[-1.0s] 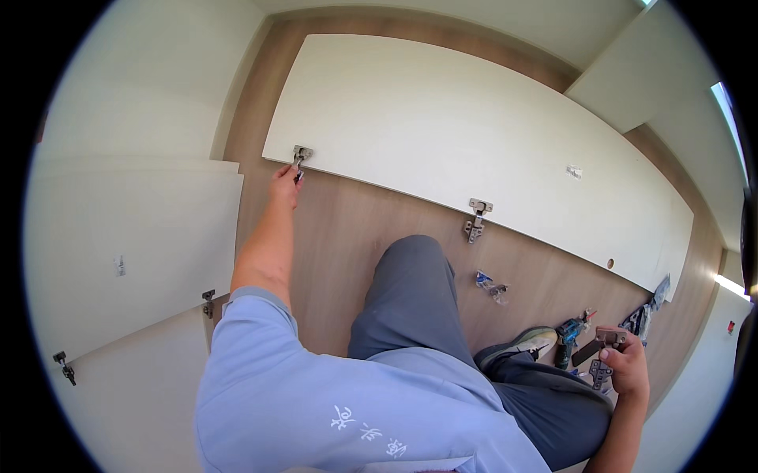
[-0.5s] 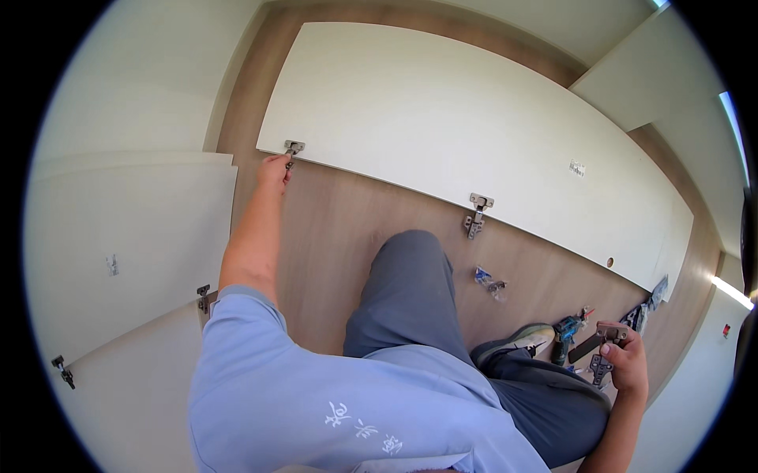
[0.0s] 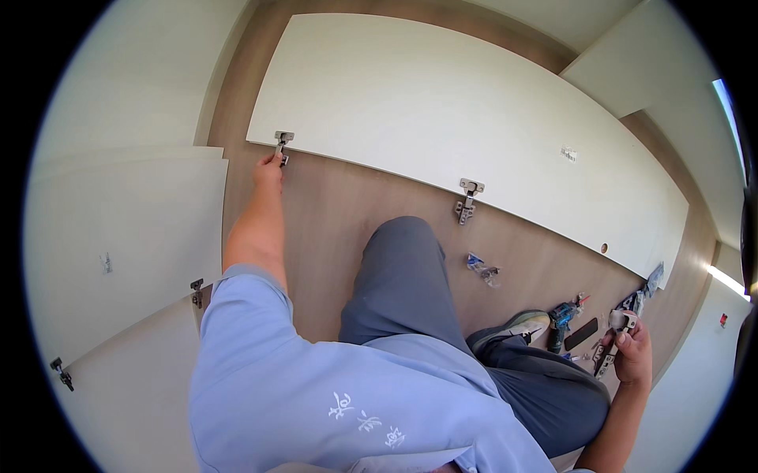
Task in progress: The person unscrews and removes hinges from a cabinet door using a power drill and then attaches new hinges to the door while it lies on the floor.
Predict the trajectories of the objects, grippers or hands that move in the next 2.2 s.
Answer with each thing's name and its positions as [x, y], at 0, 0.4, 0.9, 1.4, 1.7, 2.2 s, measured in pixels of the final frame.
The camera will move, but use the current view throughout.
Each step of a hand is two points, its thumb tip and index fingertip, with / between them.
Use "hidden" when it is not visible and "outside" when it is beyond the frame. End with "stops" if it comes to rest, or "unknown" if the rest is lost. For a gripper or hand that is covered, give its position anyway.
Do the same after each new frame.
metal cabinet hinge: [615, 335] [601, 322] [592, 254] [589, 247] [588, 245] [596, 253]
left hand: [280, 151]/[276, 156] [291, 162]/[281, 178] [397, 274]/[383, 228] [396, 258]/[377, 209] [395, 258]/[375, 210] [366, 204]/[356, 194]
right hand: [619, 337]/[615, 319] [606, 317]/[600, 309] [591, 249]/[589, 247] [587, 244]/[583, 250] [588, 243]/[580, 250] [567, 306]/[563, 306]

